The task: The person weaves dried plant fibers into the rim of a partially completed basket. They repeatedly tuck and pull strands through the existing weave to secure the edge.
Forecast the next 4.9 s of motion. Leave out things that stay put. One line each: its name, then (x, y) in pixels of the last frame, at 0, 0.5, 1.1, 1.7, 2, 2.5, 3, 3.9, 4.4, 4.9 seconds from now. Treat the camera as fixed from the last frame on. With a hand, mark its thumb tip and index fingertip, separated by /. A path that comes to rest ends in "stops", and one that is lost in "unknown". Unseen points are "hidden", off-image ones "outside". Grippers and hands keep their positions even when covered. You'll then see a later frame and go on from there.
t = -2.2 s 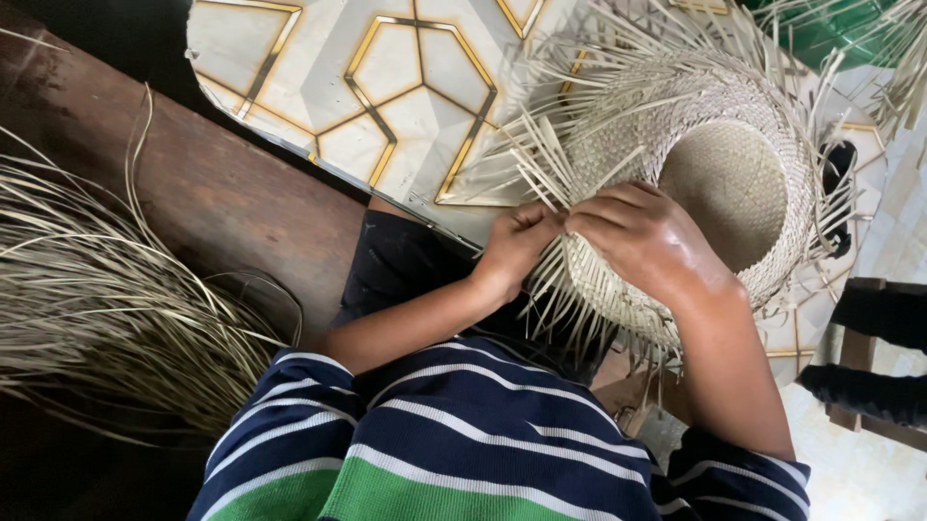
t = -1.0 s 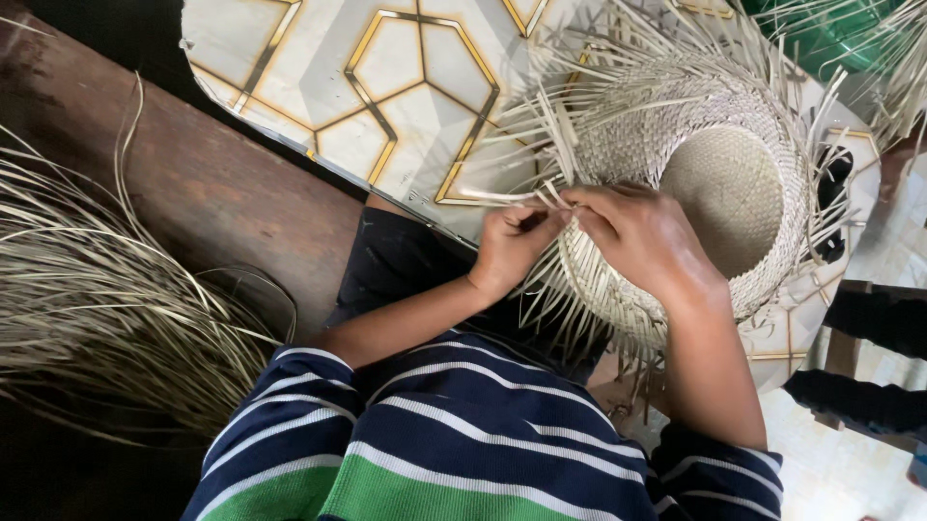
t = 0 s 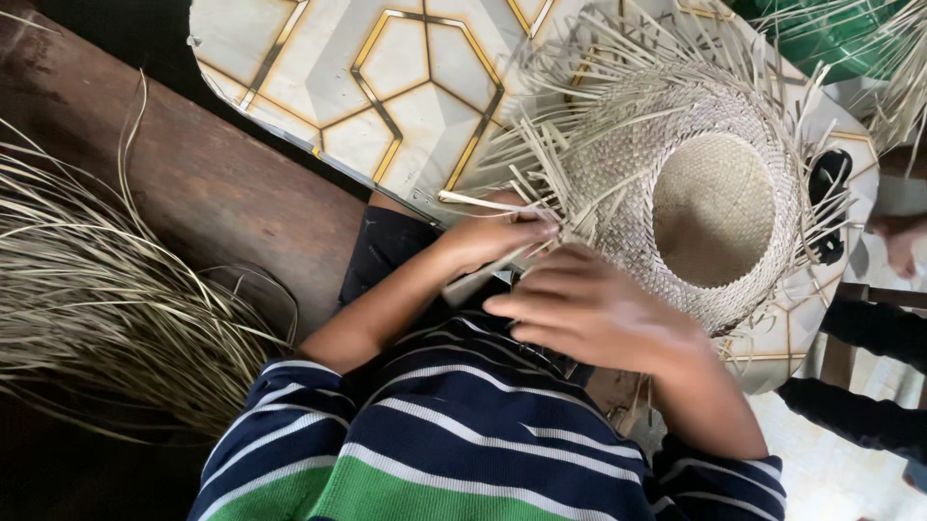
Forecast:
partially woven straw basket: (684, 198) (681, 204) (682, 199) (688, 202) (685, 201) (691, 205) (687, 209) (691, 210) stops
left hand: (555, 228)/(553, 233) (553, 234)/(553, 225) (554, 235)/(557, 243) (563, 239)/(567, 250) (554, 226)/(548, 254) (566, 232)/(577, 229) (570, 233)/(574, 244) (579, 224)/(574, 217) (592, 233)/(589, 232) (578, 232)/(580, 225)
right hand: (510, 323)/(494, 313) (560, 197)/(559, 234) (569, 220)/(559, 222) (558, 222)/(560, 221) (581, 244)/(572, 247) (589, 225)/(587, 243) (576, 216)/(578, 222) (593, 233)/(593, 251) (597, 212)/(589, 206) (605, 263)/(595, 260)

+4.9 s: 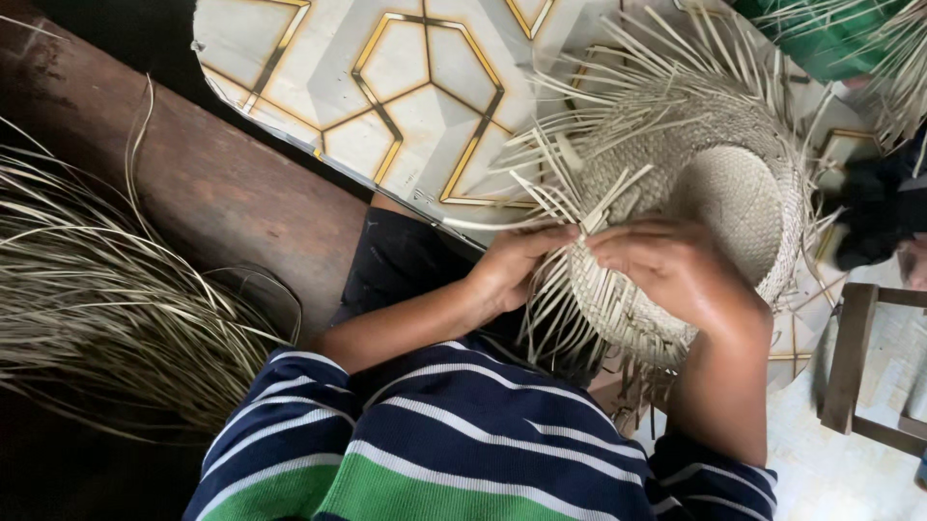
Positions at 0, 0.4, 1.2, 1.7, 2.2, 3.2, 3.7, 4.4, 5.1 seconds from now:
partially woven straw basket: (690, 216) (693, 213) (684, 207) (674, 207) (673, 208) (677, 212) (683, 211) (688, 212) (693, 213)
left hand: (576, 233)/(579, 227) (566, 225)/(561, 225) (545, 208)/(541, 229) (550, 234)/(552, 222) (551, 238)/(550, 240) (558, 227)/(554, 251) (560, 221)/(571, 225) (568, 226)/(570, 240) (577, 231)/(581, 236)
right hand: (603, 264)/(592, 261) (576, 223)/(566, 210) (514, 270)/(511, 279) (565, 181)/(553, 207) (560, 223)/(556, 222) (571, 255)/(567, 253) (560, 229)/(571, 241) (585, 236)/(589, 253) (576, 215)/(590, 223)

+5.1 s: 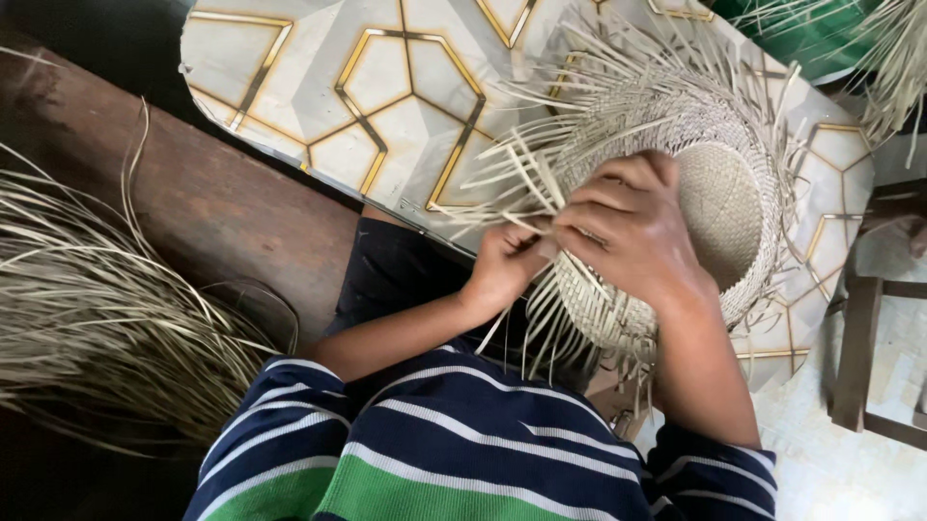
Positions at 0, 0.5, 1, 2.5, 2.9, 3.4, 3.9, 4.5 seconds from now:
left hand: (561, 233)/(566, 238) (555, 226)/(552, 224) (545, 237)/(544, 237) (532, 230)/(540, 231) (538, 239)/(548, 243) (543, 234)/(546, 249) (549, 242)/(552, 258) (550, 228)/(558, 232)
right hand: (556, 217)/(570, 224) (563, 220)/(559, 229) (514, 271)/(522, 274) (541, 221)/(546, 250) (548, 237)/(551, 248) (572, 204)/(564, 197) (537, 242)/(552, 244) (558, 224)/(569, 241)

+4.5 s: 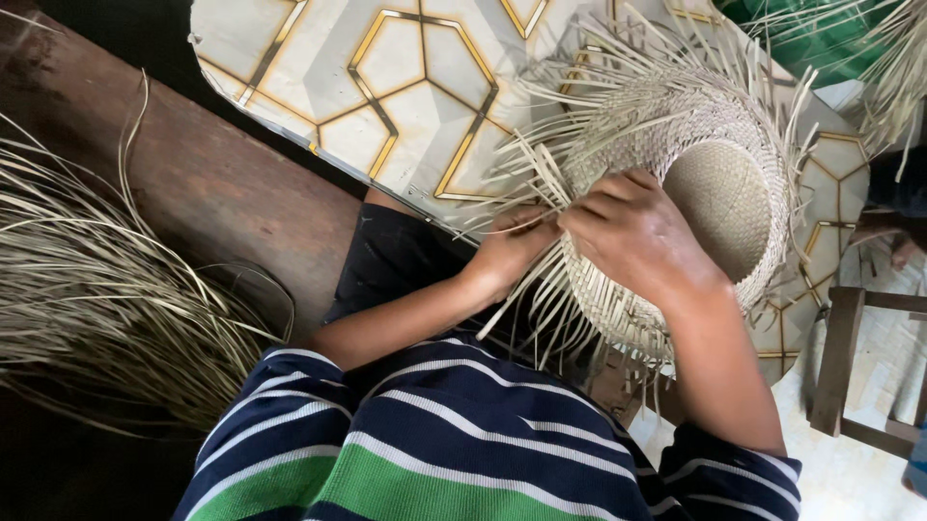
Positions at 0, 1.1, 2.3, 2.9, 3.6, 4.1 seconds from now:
left hand: (559, 220)/(567, 224) (572, 218)/(570, 230) (582, 233)/(577, 225) (570, 232)/(563, 224) (541, 232)/(549, 236) (553, 240)/(558, 237)
right hand: (571, 214)/(582, 233) (589, 217)/(602, 243) (565, 217)/(575, 216) (582, 238)/(573, 219) (507, 299)/(497, 282) (570, 238)/(576, 239)

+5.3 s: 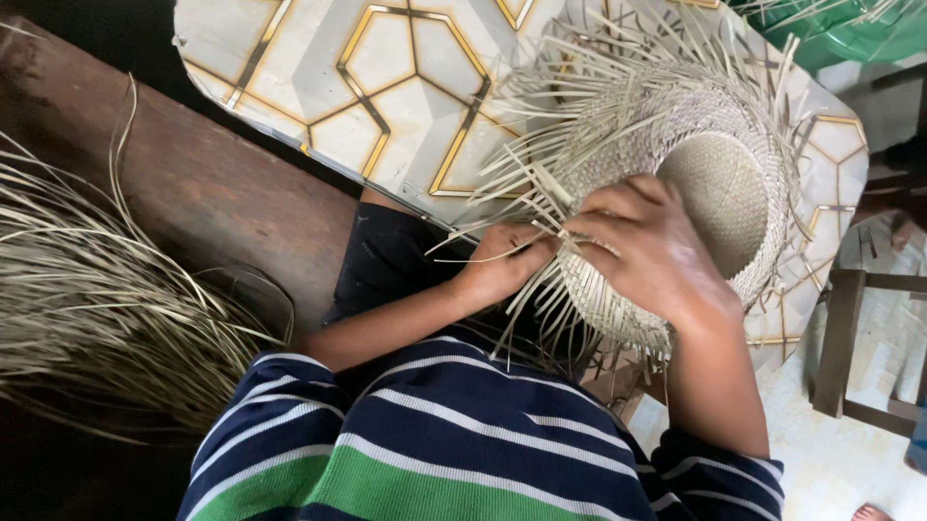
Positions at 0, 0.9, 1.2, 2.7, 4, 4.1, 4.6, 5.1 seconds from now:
left hand: (552, 239)/(554, 255) (569, 240)/(561, 260) (568, 235)/(578, 229) (566, 234)/(566, 226) (571, 236)/(566, 233) (575, 237)/(574, 237) (561, 220)/(556, 226) (526, 242)/(539, 231)
right hand: (578, 245)/(576, 234) (608, 225)/(590, 222) (597, 197)/(591, 210) (577, 241)/(585, 251) (582, 235)/(581, 232) (569, 239)/(565, 236) (513, 285)/(505, 296) (492, 292)/(493, 296)

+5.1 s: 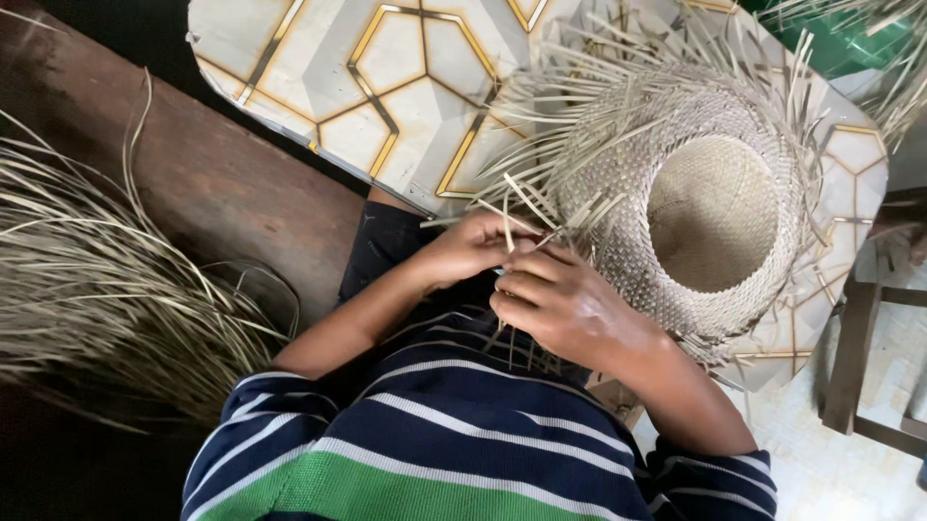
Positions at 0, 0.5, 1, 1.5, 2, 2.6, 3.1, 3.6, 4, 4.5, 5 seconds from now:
partially woven straw basket: (684, 205) (686, 214) (696, 218) (692, 218) (684, 217) (681, 217) (688, 218) (694, 218) stops
left hand: (532, 249)/(545, 238) (544, 236)/(562, 235) (573, 240)/(572, 239) (567, 235)/(571, 237) (562, 240)/(565, 253) (561, 244)/(565, 254) (562, 237)/(563, 255) (567, 230)/(577, 236) stops
right hand: (494, 298)/(496, 303) (708, 194)/(694, 185) (662, 189)/(651, 180) (548, 245)/(578, 270) (567, 231)/(564, 224) (549, 251)/(558, 232) (575, 256)/(582, 262) (585, 237)/(579, 251) (581, 243)/(575, 255) (587, 233)/(574, 240) (590, 230)/(572, 241)

